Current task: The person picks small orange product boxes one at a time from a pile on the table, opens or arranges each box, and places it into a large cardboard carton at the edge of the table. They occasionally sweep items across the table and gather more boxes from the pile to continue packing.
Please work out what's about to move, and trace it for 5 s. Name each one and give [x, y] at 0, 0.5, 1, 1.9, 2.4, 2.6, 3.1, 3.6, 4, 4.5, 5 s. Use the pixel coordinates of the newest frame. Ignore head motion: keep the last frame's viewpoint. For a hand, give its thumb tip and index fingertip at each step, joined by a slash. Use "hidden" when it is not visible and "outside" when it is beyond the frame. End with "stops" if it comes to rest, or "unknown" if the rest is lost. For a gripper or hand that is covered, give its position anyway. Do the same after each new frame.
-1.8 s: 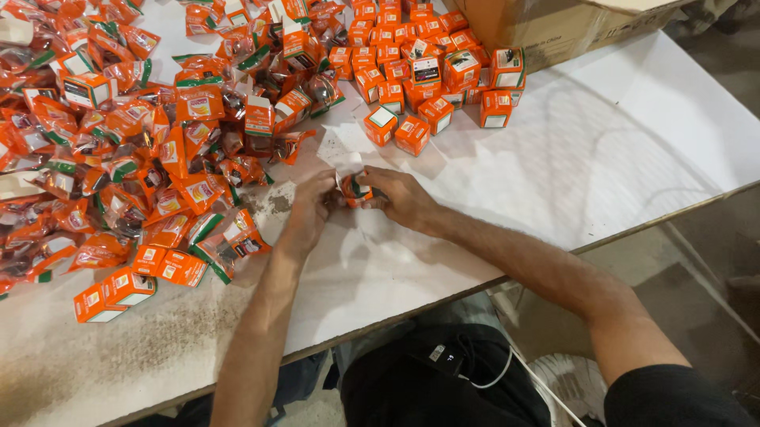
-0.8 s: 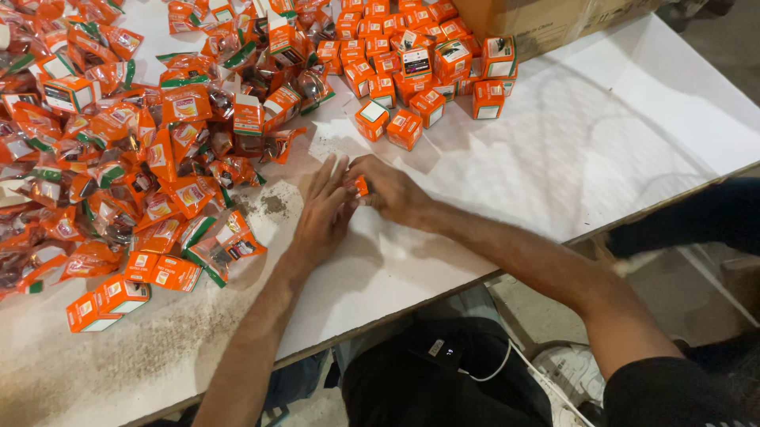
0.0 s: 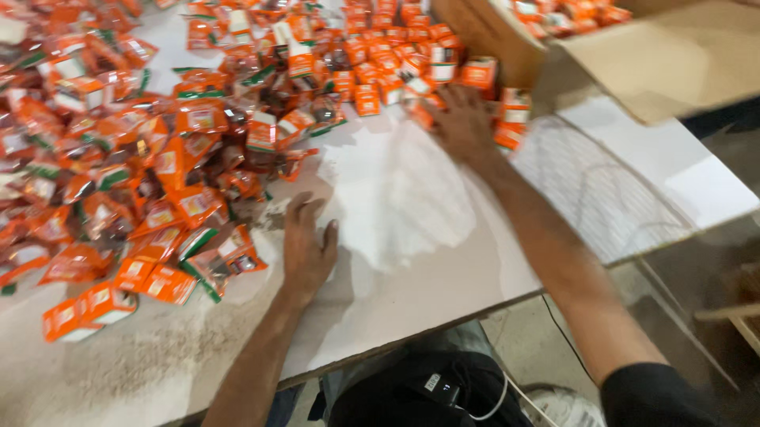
small orange product box: [261, 132] [249, 124] [370, 188] [378, 206] [369, 203] [366, 208] [363, 210] [373, 202] [366, 205] [404, 100] [404, 100]
small orange product box: [293, 125] [293, 125] [293, 125] [293, 125] [293, 125] [293, 125] [293, 125] [293, 125] [293, 125] [285, 111] [375, 174]
orange and clear plastic packet: [293, 163] [293, 163] [299, 158] [371, 202] hidden hidden hidden hidden hidden hidden hidden
left hand: [333, 223]/[319, 201] [273, 129]/[245, 108] [299, 187]/[311, 161] [374, 220]/[368, 189] [353, 200]/[338, 197] [354, 198]/[351, 195] [355, 196]/[354, 194] [364, 212]/[361, 197] [367, 223]/[363, 214] [292, 100]/[283, 102] [348, 128]/[346, 104]
right hand: [427, 132]/[421, 101] [382, 201]/[373, 165] [372, 211]/[372, 176] [368, 225]/[362, 199] [364, 226]/[367, 184] [364, 226]/[362, 194] [365, 224]/[362, 195] [365, 218]/[379, 189] [368, 222]/[369, 204] [376, 189]/[384, 140] [371, 196]/[376, 159]

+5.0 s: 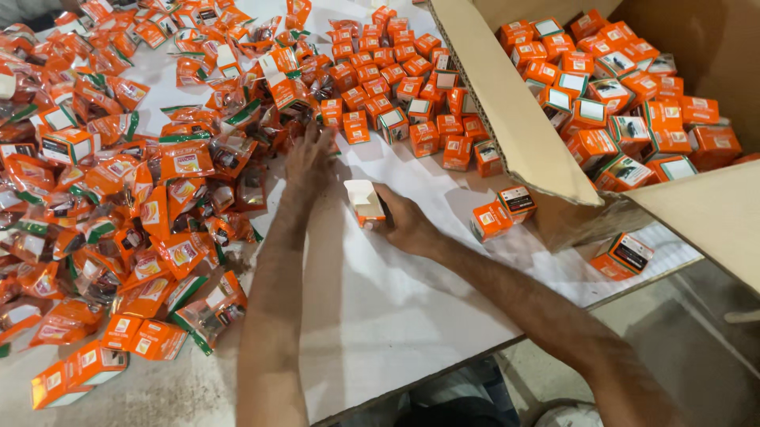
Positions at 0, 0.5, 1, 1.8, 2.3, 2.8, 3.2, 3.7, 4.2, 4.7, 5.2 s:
small orange product box: [367, 205] [367, 230] [368, 231] [353, 229] [353, 235] [360, 236] [364, 233] [401, 155] [405, 150] stops
orange and clear plastic packet: [318, 140] [339, 219] [355, 221] [346, 222] hidden hidden hidden hidden hidden hidden hidden
orange and clear plastic packet: [214, 311] [214, 311] [214, 311] [214, 311] [214, 311] [214, 311] [214, 311] [254, 264] [284, 229] [276, 237] [276, 237]
small orange product box: [158, 339] [158, 339] [158, 339] [158, 339] [158, 339] [158, 339] [158, 339] [158, 339] [158, 339] [162, 315] [112, 366]
small orange product box: [97, 363] [97, 363] [97, 363] [97, 363] [97, 363] [97, 363] [97, 363] [97, 363] [97, 363] [90, 356] [8, 394]
left hand: [338, 156]/[334, 132] [345, 232]/[336, 222] [355, 222]/[352, 214] [346, 238]/[329, 216] [332, 227]/[340, 220] [342, 232]/[347, 215] [356, 244]/[352, 234] [268, 275]/[216, 248] [308, 238]/[268, 208] [194, 313]/[121, 297] [138, 361]/[81, 347]
right hand: [366, 226]/[369, 187] [356, 247]/[350, 219] [353, 249]/[355, 220] [356, 253]/[354, 201] [355, 252]/[345, 223] [355, 252]/[365, 221] [353, 253]/[363, 221] [377, 220]/[379, 181] [356, 246]/[354, 194] [358, 246]/[350, 198] [357, 246]/[350, 203]

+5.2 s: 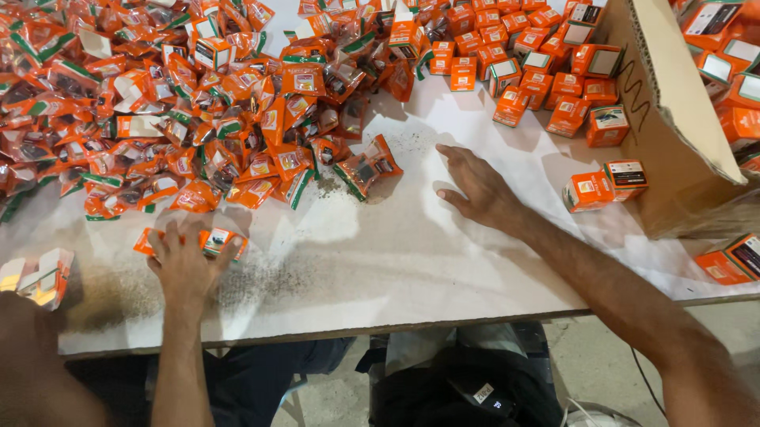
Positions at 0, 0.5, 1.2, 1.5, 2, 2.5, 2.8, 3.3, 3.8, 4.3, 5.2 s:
small orange product box: [403, 36] [403, 36] [403, 36] [427, 41] [448, 179] [457, 188] [451, 181] [445, 185] [441, 187] [443, 186] [506, 117]
small orange product box: hidden hidden [313, 197] [313, 197] [313, 197] [313, 197] [313, 197] [313, 197] [313, 197] [313, 197] [405, 205]
orange and clear plastic packet: [368, 167] [368, 167] [366, 165] [365, 164] [364, 162] [447, 187] [444, 183] hidden hidden hidden hidden
small orange product box: [223, 244] [410, 264] hidden hidden hidden hidden hidden hidden hidden hidden hidden
small orange product box: [154, 243] [360, 227] hidden hidden hidden hidden hidden hidden hidden hidden hidden
left hand: [238, 248]/[201, 226] [413, 280]/[394, 226] [487, 61]/outside [445, 86]/[438, 49] [383, 164]/[374, 152] [429, 194]/[443, 176] [441, 190]/[440, 171] [431, 169]/[430, 168] [428, 170]/[433, 171] [437, 194]/[436, 178] [396, 214]/[405, 199]
right hand: [439, 193]/[442, 150] [460, 179]/[467, 134] [495, 151]/[512, 114] [477, 159]/[493, 126] [441, 199]/[445, 160] [447, 198]/[452, 175] [443, 205]/[453, 164] [442, 206]/[452, 166] [438, 202]/[445, 173] [437, 207]/[452, 162] [424, 218]/[424, 171]

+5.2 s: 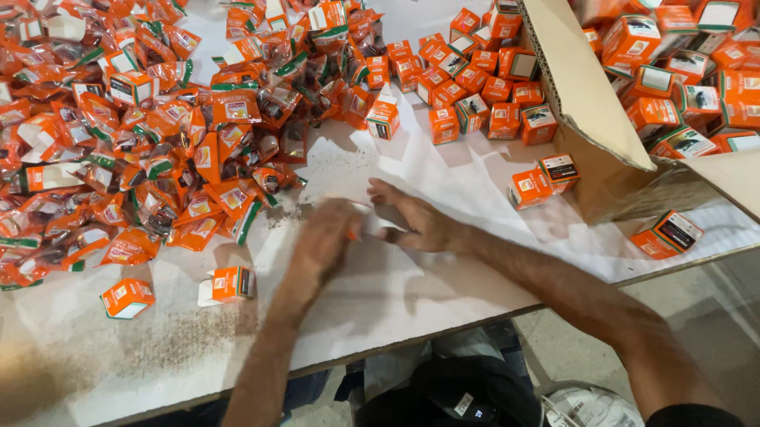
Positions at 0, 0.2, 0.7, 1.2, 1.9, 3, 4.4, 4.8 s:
small orange product box: [355, 225] [380, 217] [391, 205] [398, 204] [392, 204] [397, 210] [381, 205] [379, 207]
orange and clear plastic packet: [273, 179] [273, 179] [341, 197] [377, 192] hidden hidden hidden hidden
left hand: [350, 233]/[356, 218] [323, 192]/[314, 154] [348, 209]/[334, 196] [383, 204]/[384, 190] [386, 195]/[376, 185] [389, 216]/[388, 202] [369, 196]/[371, 190] [371, 198]/[376, 186]
right hand: [379, 233]/[373, 186] [390, 225]/[385, 179] [397, 219]/[390, 178] [394, 222]/[384, 182] [394, 220]/[390, 177] [392, 220]/[396, 188] [390, 224]/[385, 195] [392, 224]/[383, 210]

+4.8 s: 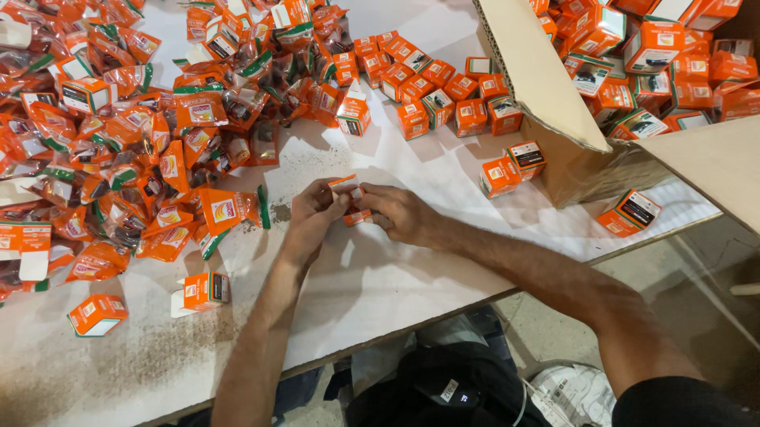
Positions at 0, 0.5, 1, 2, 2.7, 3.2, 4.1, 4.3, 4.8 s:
small orange product box: [354, 203] [355, 204] [365, 204] [449, 152] stops
small orange product box: hidden hidden [278, 219] [367, 213] [383, 203] [377, 205] [361, 207] [371, 207] [374, 212]
orange and clear plastic packet: [232, 209] [232, 209] [232, 209] [232, 209] [355, 189] [361, 201] hidden hidden hidden
left hand: [345, 194]/[350, 182] [345, 194]/[350, 191] [356, 209]/[354, 199] [301, 228]/[312, 185] [356, 209]/[367, 189] [367, 210]/[363, 195] [346, 193]/[352, 188] [349, 201]/[355, 182] [369, 226]/[365, 209]
right hand: [369, 219]/[358, 206] [368, 219]/[361, 205] [368, 220]/[367, 191] [364, 226]/[354, 187] [370, 227]/[371, 197] [371, 227]/[369, 180] [374, 219]/[362, 196] [371, 223]/[367, 192] [372, 219]/[366, 199]

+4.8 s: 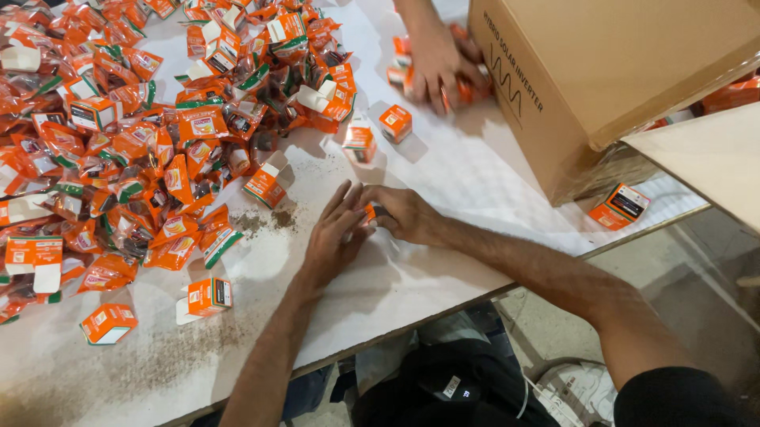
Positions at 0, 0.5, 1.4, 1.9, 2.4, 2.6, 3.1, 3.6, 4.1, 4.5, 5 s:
small orange product box: [370, 213] [461, 115] stops
small orange product box: [266, 185] [281, 180] [369, 211] [371, 207] [357, 203] [363, 199] [365, 204] [367, 203] [360, 211] [367, 206] [372, 210]
orange and clear plastic packet: hidden hidden [310, 216] [350, 202] [352, 207] [354, 192] hidden hidden hidden hidden hidden
orange and clear plastic packet: [217, 236] [217, 236] [267, 229] [289, 220] stops
left hand: [368, 228]/[363, 212] [298, 186]/[273, 171] [317, 221]/[314, 207] [356, 209]/[357, 194] [361, 197]/[356, 191] [362, 190]/[360, 183] [353, 194]/[356, 176] [352, 200]/[343, 191] [343, 198]/[353, 194] [367, 220]/[362, 198] [361, 222]/[362, 207]
right hand: [371, 221]/[364, 202] [366, 217]/[363, 174] [367, 226]/[360, 189] [363, 229]/[361, 192] [365, 228]/[361, 189] [368, 225]/[364, 185] [373, 226]/[364, 186] [367, 219]/[363, 182] [374, 222]/[359, 203] [374, 218]/[377, 190] [369, 222]/[365, 201]

